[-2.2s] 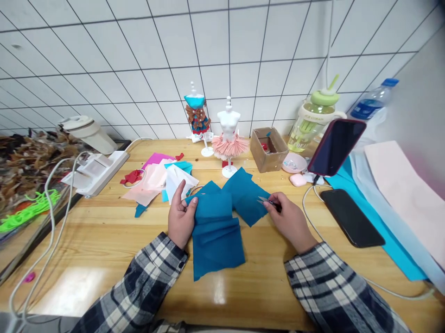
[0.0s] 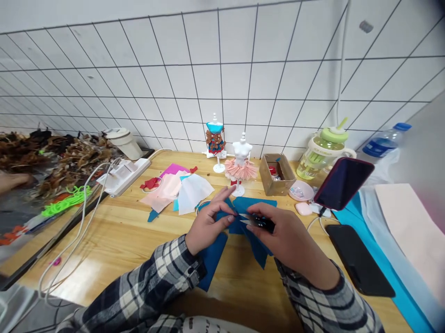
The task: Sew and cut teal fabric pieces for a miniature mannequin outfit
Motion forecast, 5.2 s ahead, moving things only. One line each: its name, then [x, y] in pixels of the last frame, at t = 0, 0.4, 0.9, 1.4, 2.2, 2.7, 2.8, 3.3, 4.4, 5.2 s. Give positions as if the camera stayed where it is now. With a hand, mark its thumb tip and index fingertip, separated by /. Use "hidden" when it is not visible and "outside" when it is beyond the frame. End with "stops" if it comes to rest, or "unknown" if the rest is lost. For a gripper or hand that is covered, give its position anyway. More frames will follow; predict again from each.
small black thread snips: [257, 221] [265, 212] [268, 210] [283, 206] [295, 205] [328, 191] [322, 188] [262, 212] [258, 226] [258, 240]
large teal fabric piece: [247, 229] [246, 214] [243, 211] [243, 211] [249, 218] [269, 229] [267, 229] [228, 232] stops
left hand: [236, 218]/[235, 220] [235, 204]/[233, 201] [235, 208]/[234, 195] [232, 206]/[234, 206] [241, 241]/[247, 217] [254, 256]/[265, 237] [254, 254]/[264, 238] [218, 216]/[223, 210] [220, 224]/[230, 221] [223, 226]/[227, 218]
right hand: [251, 226]/[245, 215] [249, 225]/[254, 203] [258, 217]/[258, 201] [269, 210]/[272, 194] [276, 207]/[280, 197] [299, 190]/[303, 181] [300, 188]/[304, 182] [253, 210]/[246, 200] [248, 226]/[250, 212] [260, 229]/[262, 254]

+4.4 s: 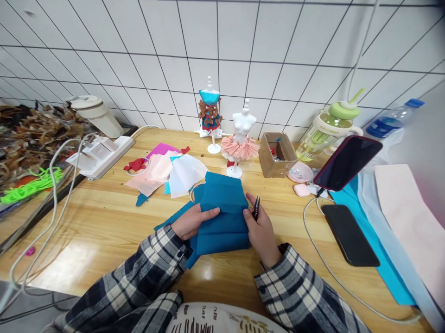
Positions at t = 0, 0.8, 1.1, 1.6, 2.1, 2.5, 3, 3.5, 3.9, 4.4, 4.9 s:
small black thread snips: [257, 208] [256, 222] [255, 222] [254, 223] [254, 223] [254, 222] [256, 222] [252, 224] stops
left hand: [217, 207]/[226, 204] [220, 209]/[223, 201] [220, 209]/[223, 202] [222, 211]/[223, 203] [222, 212]/[223, 205] [223, 220]/[224, 204] [225, 225]/[226, 207] [226, 227]/[230, 209] stops
right hand: [246, 208]/[248, 194] [258, 211]/[260, 234] [258, 212]/[259, 233] [256, 213]/[257, 233] [255, 214]/[258, 232] [255, 214]/[259, 230] [259, 214]/[261, 232] [254, 215]/[258, 230] stops

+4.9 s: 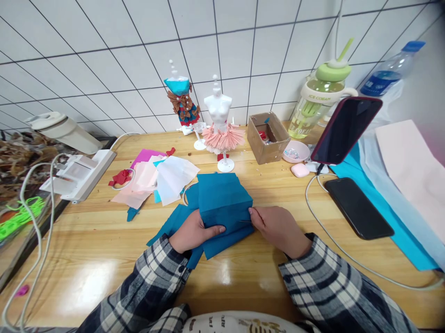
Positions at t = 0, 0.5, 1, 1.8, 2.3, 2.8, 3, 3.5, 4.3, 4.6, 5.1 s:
right hand: [249, 210]/[257, 224] [253, 209]/[257, 212] [251, 211]/[257, 215] [248, 213]/[253, 217] [249, 212]/[254, 217] [251, 211]/[256, 217] [250, 212]/[255, 217] [251, 212]/[256, 218] [249, 214]/[254, 219] stops

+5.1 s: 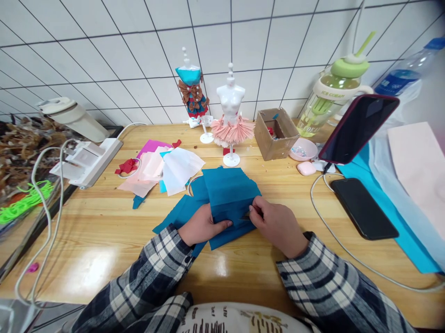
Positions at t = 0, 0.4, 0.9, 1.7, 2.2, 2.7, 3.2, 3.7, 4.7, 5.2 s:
small black thread snips: [245, 216] [244, 219] [244, 218] [244, 219] [243, 219] [241, 220] [240, 221] [237, 223] stops
left hand: [233, 224]/[237, 204] [233, 224]/[236, 205] [233, 224]/[236, 204] [235, 226]/[237, 205] [235, 228]/[238, 204] [236, 228]/[239, 206] [236, 229]/[238, 206] [236, 229]/[239, 210] [237, 232]/[240, 220] [238, 234]/[240, 219]
right hand: [251, 208]/[256, 214] [251, 209]/[255, 214] [251, 208]/[256, 214] [252, 209]/[256, 214] [248, 210]/[254, 216] [247, 211]/[252, 216] [245, 211]/[250, 216] [242, 213]/[247, 218] [239, 214]/[244, 218] [238, 214]/[244, 219]

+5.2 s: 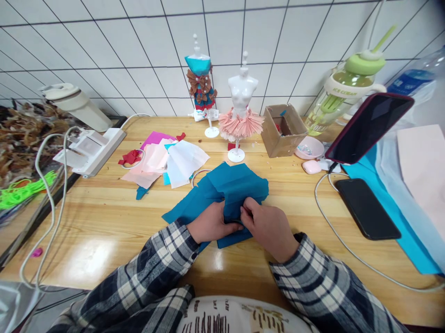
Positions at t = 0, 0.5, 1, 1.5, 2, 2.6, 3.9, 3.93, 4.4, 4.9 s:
small black thread snips: [238, 220] [240, 214] [239, 214] [238, 216] [237, 216] [236, 217] [285, 190] [287, 189] [286, 190] [303, 186]
large teal fabric piece: [240, 200] [241, 204] [242, 204] [242, 204] [242, 204] [241, 204] [256, 186] [258, 185] [257, 186] [271, 173]
angular teal fabric offcut: [210, 183] [210, 183] [210, 183] [210, 183] [210, 183] [210, 183] [210, 183] [210, 183] [210, 183] [222, 161]
flat teal fabric offcut: [187, 207] [187, 207] [187, 207] [187, 207] [187, 207] [187, 207] [187, 207] [187, 207] [187, 207] [192, 182]
creased teal fabric strip: hidden hidden hidden hidden hidden hidden [240, 212] [239, 210] [221, 216] [226, 179]
left hand: [242, 228]/[243, 213] [240, 220]/[243, 196] [241, 221]/[244, 196] [241, 222]/[244, 199] [241, 223]/[244, 200] [240, 223]/[245, 198] [221, 201]/[231, 188] [216, 195]/[225, 183] [210, 231]/[221, 213] [215, 190]/[225, 163]
right hand: [243, 209]/[248, 214] [247, 205]/[251, 211] [247, 204]/[250, 211] [246, 205]/[249, 211] [244, 206]/[247, 212] [243, 206]/[246, 212] [273, 187]/[268, 186] [275, 185]/[270, 184] [274, 186]/[268, 187] [291, 180]/[284, 184]

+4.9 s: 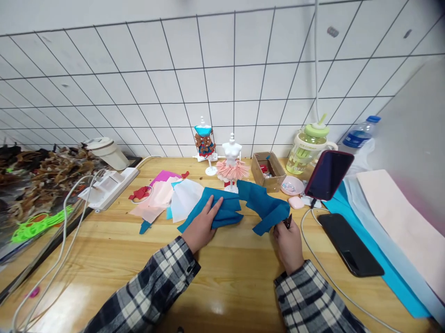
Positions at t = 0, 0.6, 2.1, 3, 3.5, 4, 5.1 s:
small black thread snips: [289, 221] [283, 222] [236, 251] [268, 255] [267, 258] [267, 261] [280, 254]
large teal fabric piece: [266, 207] [263, 205] [210, 245] [224, 246] stops
angular teal fabric offcut: [220, 199] [158, 175] [172, 197] stops
flat teal fabric offcut: [195, 217] [154, 188] [143, 214] stops
creased teal fabric strip: [224, 214] [159, 182] [177, 211] stops
thin white tape ring: [203, 216] [203, 216] [197, 224] [196, 229] [205, 227] [208, 229] [182, 227]
left hand: [214, 224]/[223, 200] [159, 194]/[157, 183] [193, 231]/[194, 229] [199, 245]/[209, 233] [210, 251]/[217, 234] [204, 246]/[213, 241] [207, 288]/[210, 278]
right hand: [277, 216]/[273, 219] [272, 216]/[268, 215] [234, 254]/[224, 243] [274, 262]/[268, 255] [272, 262]/[265, 256] [271, 265]/[262, 256] [277, 258]/[271, 246]

